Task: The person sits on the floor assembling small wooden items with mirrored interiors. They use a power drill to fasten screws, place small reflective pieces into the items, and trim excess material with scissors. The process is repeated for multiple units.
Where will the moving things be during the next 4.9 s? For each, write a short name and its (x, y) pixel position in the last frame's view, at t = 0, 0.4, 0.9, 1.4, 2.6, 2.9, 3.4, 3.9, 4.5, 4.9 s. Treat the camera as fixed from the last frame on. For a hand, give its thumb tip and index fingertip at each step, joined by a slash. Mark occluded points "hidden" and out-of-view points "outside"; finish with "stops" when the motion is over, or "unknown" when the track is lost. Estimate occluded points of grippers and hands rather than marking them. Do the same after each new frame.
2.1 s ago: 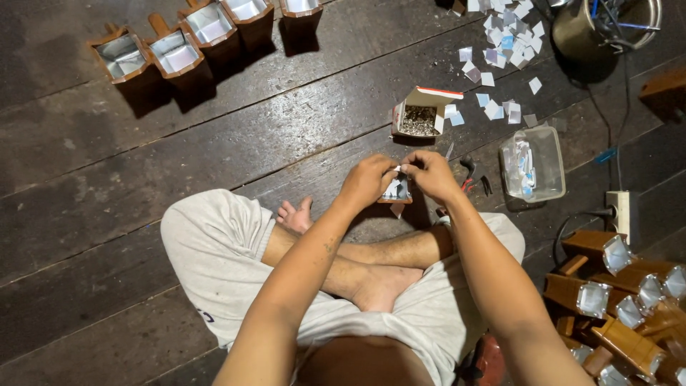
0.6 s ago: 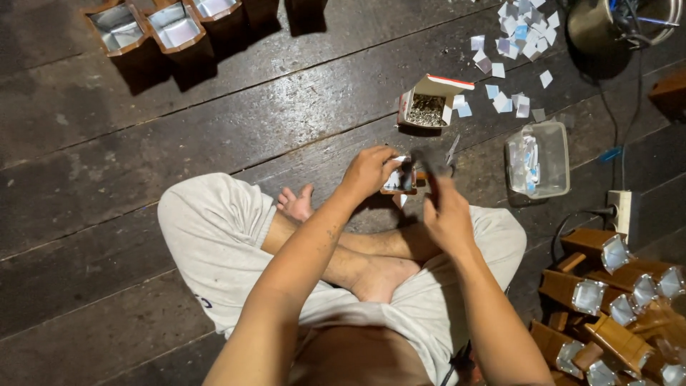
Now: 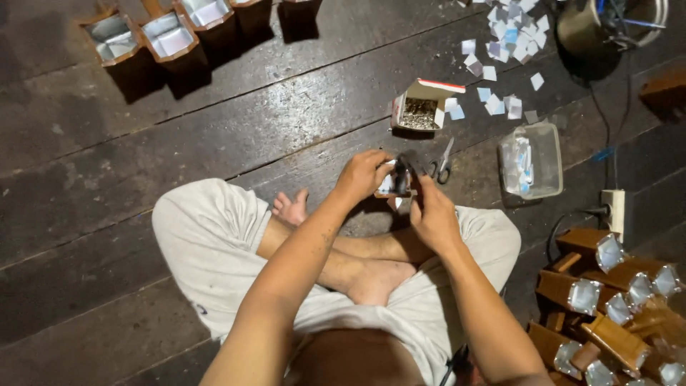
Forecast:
red and black claw hammer: (412, 182) (414, 185) (473, 190) (436, 200) stops
red power drill: (475, 375) (475, 375) (475, 375) (475, 375) (498, 193) (458, 174) (452, 172) (450, 167) (446, 167) (445, 166)
left hand: (391, 167)/(392, 164) (391, 168)/(391, 165) (385, 174)/(391, 156) (382, 170)/(387, 156) (385, 169)/(378, 151) (384, 170)/(378, 153) stops
right hand: (416, 206)/(420, 182) (417, 206)/(421, 178) (464, 179)/(479, 168) (489, 350)/(514, 369) (524, 243)/(555, 187) (487, 215)/(508, 163) (481, 212)/(501, 160) (479, 210)/(498, 157) stops

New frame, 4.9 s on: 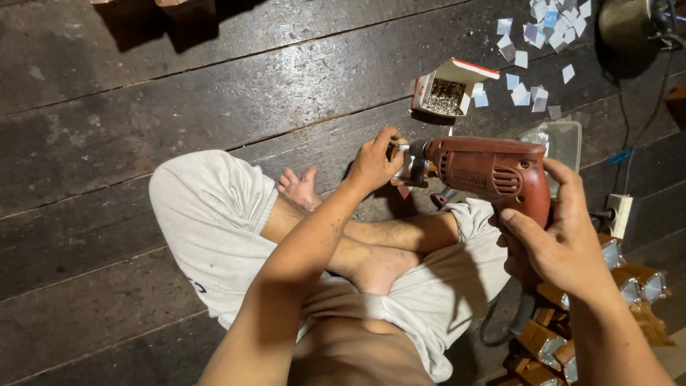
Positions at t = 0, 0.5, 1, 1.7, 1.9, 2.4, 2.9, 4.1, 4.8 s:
red power drill: (492, 169) (484, 166) (480, 166) (632, 263) (589, 323) (492, 336) (496, 367) stops
right hand: (508, 216)/(541, 161) (500, 209)/(528, 158) (497, 208)/(523, 152) (619, 303)/(672, 277) (579, 354)/(572, 330) (478, 351)/(468, 342) (494, 162)/(500, 150) (417, 153)/(416, 146) (412, 146)/(411, 142)

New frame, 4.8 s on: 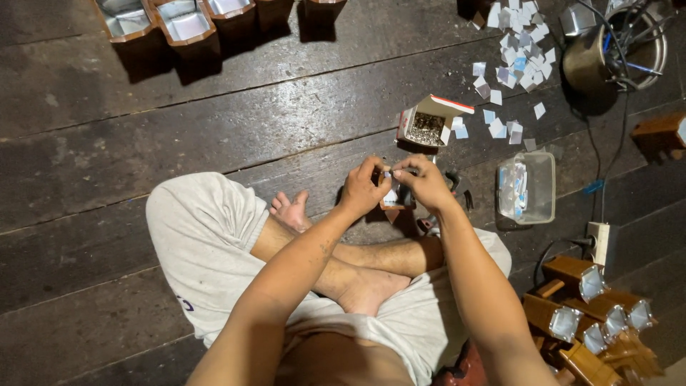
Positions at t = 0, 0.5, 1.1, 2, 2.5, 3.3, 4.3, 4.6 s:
red and black claw hammer: (452, 194) (452, 194) (453, 204) (412, 207) (414, 201) (425, 207) (454, 202) (454, 202)
small silver metal strip: (388, 174) (389, 175) (399, 178) hidden hidden hidden (372, 182) (387, 174)
left hand: (388, 181)/(383, 170) (388, 181)/(381, 171) (390, 181)/(384, 175) (386, 182)/(380, 176) (388, 182)/(381, 176) (390, 182)/(384, 175) (381, 193)/(372, 176) (381, 179)/(385, 171)
right hand: (396, 174)/(397, 170) (389, 175)/(391, 169) (442, 192)/(461, 194) (404, 220)/(415, 196) (404, 218)/(413, 196) (415, 221)/(431, 199) (391, 185)/(384, 181) (404, 185)/(405, 182)

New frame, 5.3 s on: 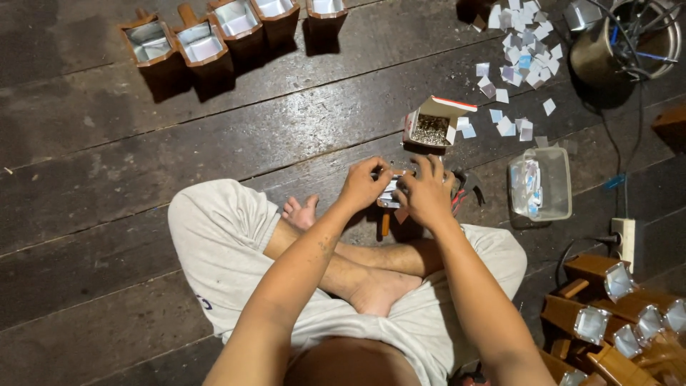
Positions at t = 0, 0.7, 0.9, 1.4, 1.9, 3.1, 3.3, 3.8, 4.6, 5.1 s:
right hand: (399, 194)/(405, 182) (403, 198)/(406, 186) (404, 195)/(401, 183) (405, 192)/(401, 187) (407, 206)/(406, 194) (402, 182)/(407, 178) (401, 182)/(408, 178) (405, 181)/(405, 176) (398, 175)/(401, 170) (399, 178)/(403, 176)

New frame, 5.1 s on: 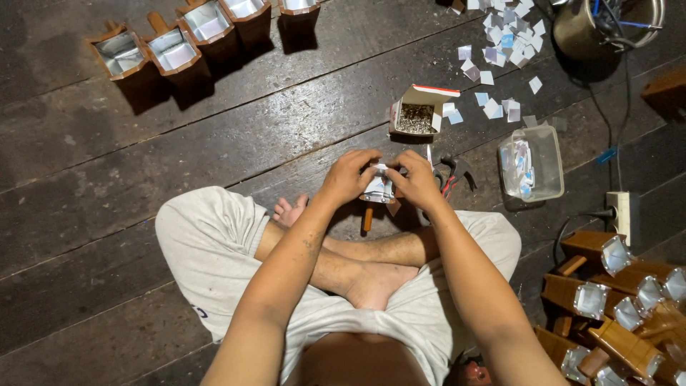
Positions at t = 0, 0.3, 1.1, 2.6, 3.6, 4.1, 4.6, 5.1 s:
red power drill: (473, 371) (473, 371) (473, 371) (625, 329) (443, 164) (436, 161) (430, 161) (419, 158)
right hand: (386, 170)/(389, 167) (386, 171)/(389, 168) (394, 175)/(396, 163) (598, 358)/(650, 343) (478, 203)/(501, 150) (469, 199)/(488, 147) (464, 202)/(481, 145) (448, 199)/(463, 145)

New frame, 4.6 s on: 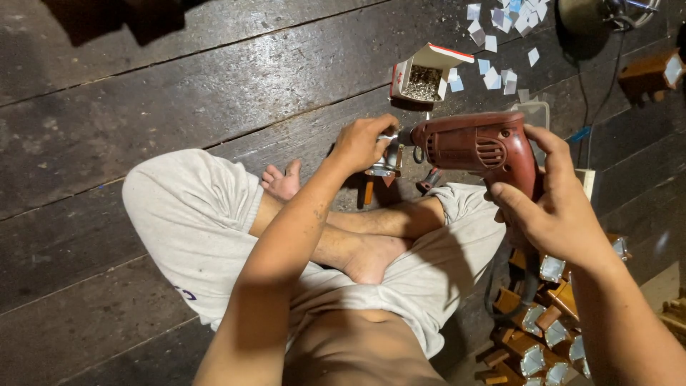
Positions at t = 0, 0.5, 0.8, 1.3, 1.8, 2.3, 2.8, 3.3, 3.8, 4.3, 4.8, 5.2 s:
red power drill: (478, 146) (467, 142) (461, 140) (456, 140) (482, 149) (475, 151) (472, 150) (472, 151) (471, 153) (465, 152) (465, 157) (604, 253)
left hand: (385, 142)/(397, 130) (384, 141)/(388, 126) (383, 140)/(384, 131) (384, 141)/(384, 134) (378, 140)/(380, 131) (376, 141)/(377, 130) (377, 141)/(377, 130) (378, 141)/(376, 131) (377, 142)/(376, 132) (374, 141)/(377, 131) (376, 140)/(378, 133) (384, 145)/(382, 132)
right hand: (499, 190)/(525, 129) (485, 187)/(506, 128) (483, 186)/(499, 126) (477, 185)/(493, 124) (502, 196)/(538, 133) (495, 193)/(524, 139) (494, 191)/(522, 138) (494, 191)/(523, 138) (491, 193)/(521, 139) (482, 193)/(512, 140) (487, 197)/(515, 144) (600, 294)/(615, 272)

